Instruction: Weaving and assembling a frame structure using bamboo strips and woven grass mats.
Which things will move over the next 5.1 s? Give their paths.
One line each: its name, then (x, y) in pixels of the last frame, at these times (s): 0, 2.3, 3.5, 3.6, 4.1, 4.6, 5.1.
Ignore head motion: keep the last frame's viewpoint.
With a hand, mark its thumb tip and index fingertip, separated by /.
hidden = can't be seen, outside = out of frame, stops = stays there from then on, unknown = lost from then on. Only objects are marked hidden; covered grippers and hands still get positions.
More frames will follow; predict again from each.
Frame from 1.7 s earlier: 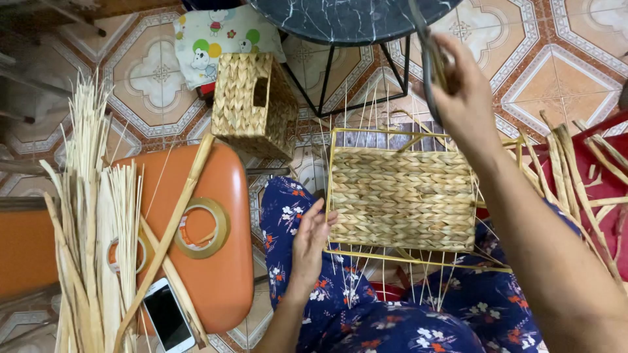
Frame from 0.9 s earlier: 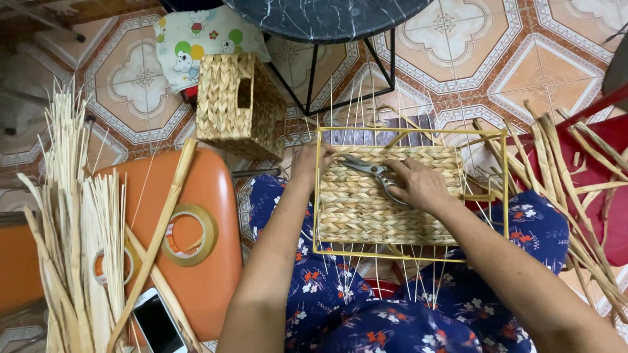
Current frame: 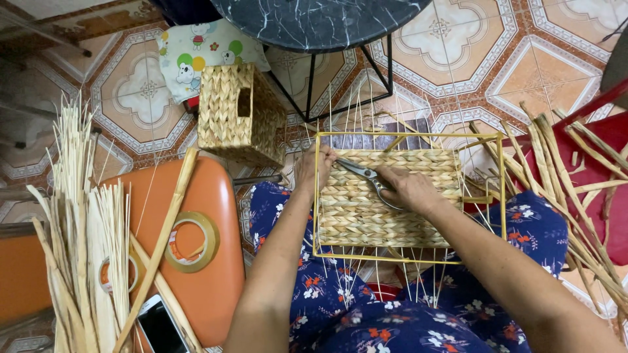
large metal scissors: (372, 176) (427, 194) (543, 268) (553, 280) (530, 121) outside outside
yellow basket frame with woven base: (404, 196) (405, 195) (412, 177) (415, 180) (405, 186) (393, 181) (395, 183)
left hand: (335, 157)/(334, 160) outside (337, 202)/(341, 183) (332, 202)/(338, 183) (312, 180)/(329, 169) (307, 184)/(325, 170) (305, 169)/(323, 159)
right hand: (383, 191)/(379, 172) (434, 222)/(438, 191) (523, 283)/(548, 257) (535, 295)/(559, 270) (520, 157)/(537, 113) (381, 15)/outside (375, 25)/outside

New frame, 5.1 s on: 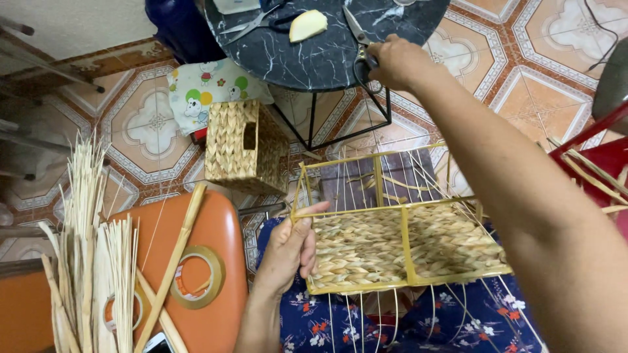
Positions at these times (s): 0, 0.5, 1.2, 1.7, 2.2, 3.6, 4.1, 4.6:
large metal scissors: (363, 43) (385, 55) stops
yellow basket frame with woven base: (397, 226) (409, 220) (404, 216) (399, 201) (394, 212) (380, 239) (379, 239) (385, 224)
left hand: (308, 218)/(326, 206) (316, 204)/(335, 194) (310, 182)/(327, 179) (311, 163)/(319, 163) (422, 305)/(423, 283) (409, 309)/(438, 295) (412, 315)/(438, 304) (429, 292)/(448, 278)
right hand: (374, 74)/(375, 47) (532, 216)/(512, 202) (516, 205)/(494, 198) (509, 185)/(491, 181) (506, 201)/(487, 196) (446, 214)/(440, 216) (439, 210)/(440, 214) (437, 199)/(434, 204)

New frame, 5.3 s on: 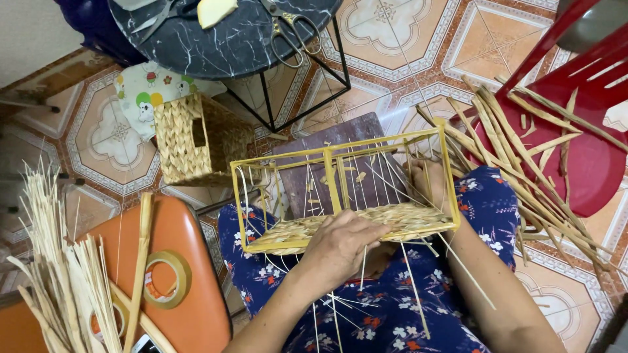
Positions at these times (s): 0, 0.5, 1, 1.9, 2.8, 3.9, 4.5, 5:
yellow basket frame with woven base: (345, 194) (350, 197) (336, 200) (347, 228) (382, 215) (378, 224) (344, 203) (331, 217)
left hand: (377, 244)/(388, 229) (376, 245)/(391, 228) (211, 228)/(207, 204) (273, 289)/(262, 265) (288, 243)/(299, 233) (280, 188)/(291, 192) (230, 263)/(224, 247) (281, 269)/(280, 260)
right hand: (414, 167)/(407, 168) (425, 166)/(421, 159) (532, 228)/(526, 217) (385, 294)/(369, 261) (428, 284)/(422, 265) (399, 289)/(394, 270) (379, 251)/(374, 237) (405, 301)/(411, 258)

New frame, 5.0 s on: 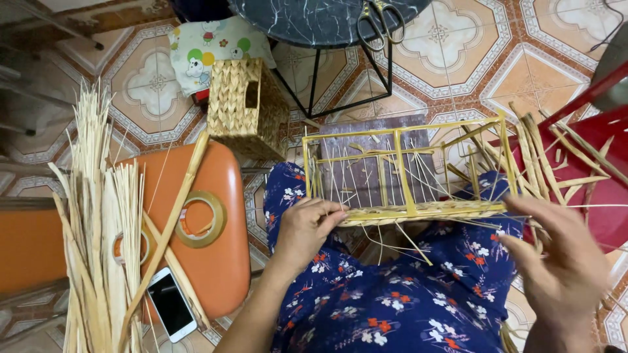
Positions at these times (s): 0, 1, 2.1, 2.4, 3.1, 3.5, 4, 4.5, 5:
left hand: (346, 216)/(343, 209) (348, 200)/(342, 199) (364, 226)/(366, 223) (365, 230)/(368, 225) (363, 206)/(358, 208) (367, 210)/(363, 208) (382, 219)/(383, 215) (385, 222)/(385, 219) (374, 204)/(370, 205)
right hand: (487, 240)/(500, 205) (354, 197)/(357, 196) (373, 234)/(379, 237) (373, 233)/(375, 235) (375, 205)/(379, 189) (376, 189)/(379, 183) (386, 211)/(390, 213) (390, 216)/(392, 217) (407, 227)/(406, 218)

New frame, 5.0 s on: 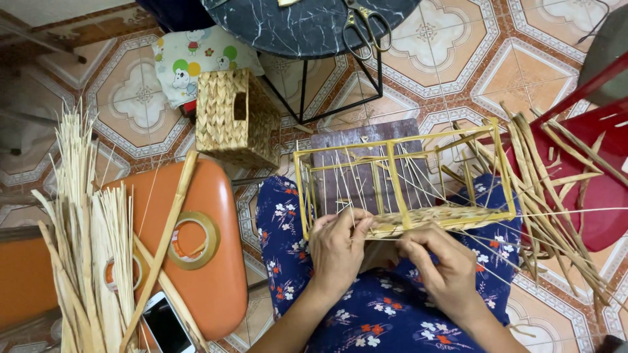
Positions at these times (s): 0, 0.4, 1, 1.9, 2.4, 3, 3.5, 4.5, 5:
left hand: (369, 219)/(366, 220) (376, 224)/(372, 224) (357, 217)/(356, 215) (332, 233)/(330, 217) (331, 207)/(320, 190) (327, 248)/(326, 237) (325, 246)/(331, 240) (340, 241)/(339, 232) (349, 243)/(347, 241)
right hand: (404, 243)/(402, 234) (388, 209)/(394, 185) (374, 232)/(368, 213) (335, 206)/(334, 208) (337, 198)/(334, 193) (336, 250)/(331, 236) (335, 249)/(337, 247) (344, 233)/(348, 234) (347, 247)/(354, 249)

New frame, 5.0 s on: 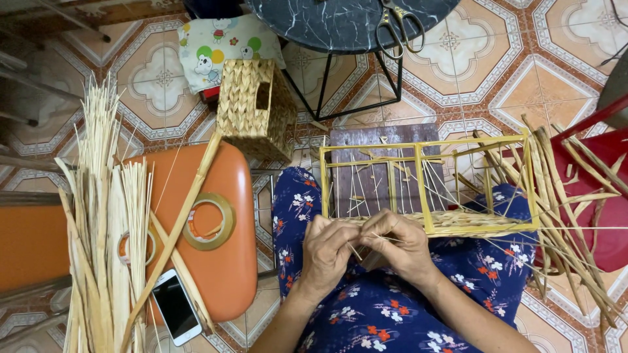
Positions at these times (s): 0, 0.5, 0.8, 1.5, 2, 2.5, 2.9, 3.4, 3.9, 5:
left hand: (367, 236)/(365, 234) (360, 212)/(352, 216) (356, 202)/(348, 209) (396, 228)/(397, 222) (391, 231)/(384, 221) (394, 229)/(389, 225) (395, 235)/(385, 233) (398, 236)/(391, 221) (399, 224)/(390, 225) (387, 181)/(385, 191)
right hand: (364, 240)/(371, 242) (359, 186)/(357, 191) (366, 167)/(357, 170) (387, 186)/(377, 155) (400, 228)/(378, 199) (417, 229)/(415, 221) (417, 234)/(418, 226) (415, 226)/(427, 222) (417, 234)/(430, 236) (434, 235)/(437, 214)

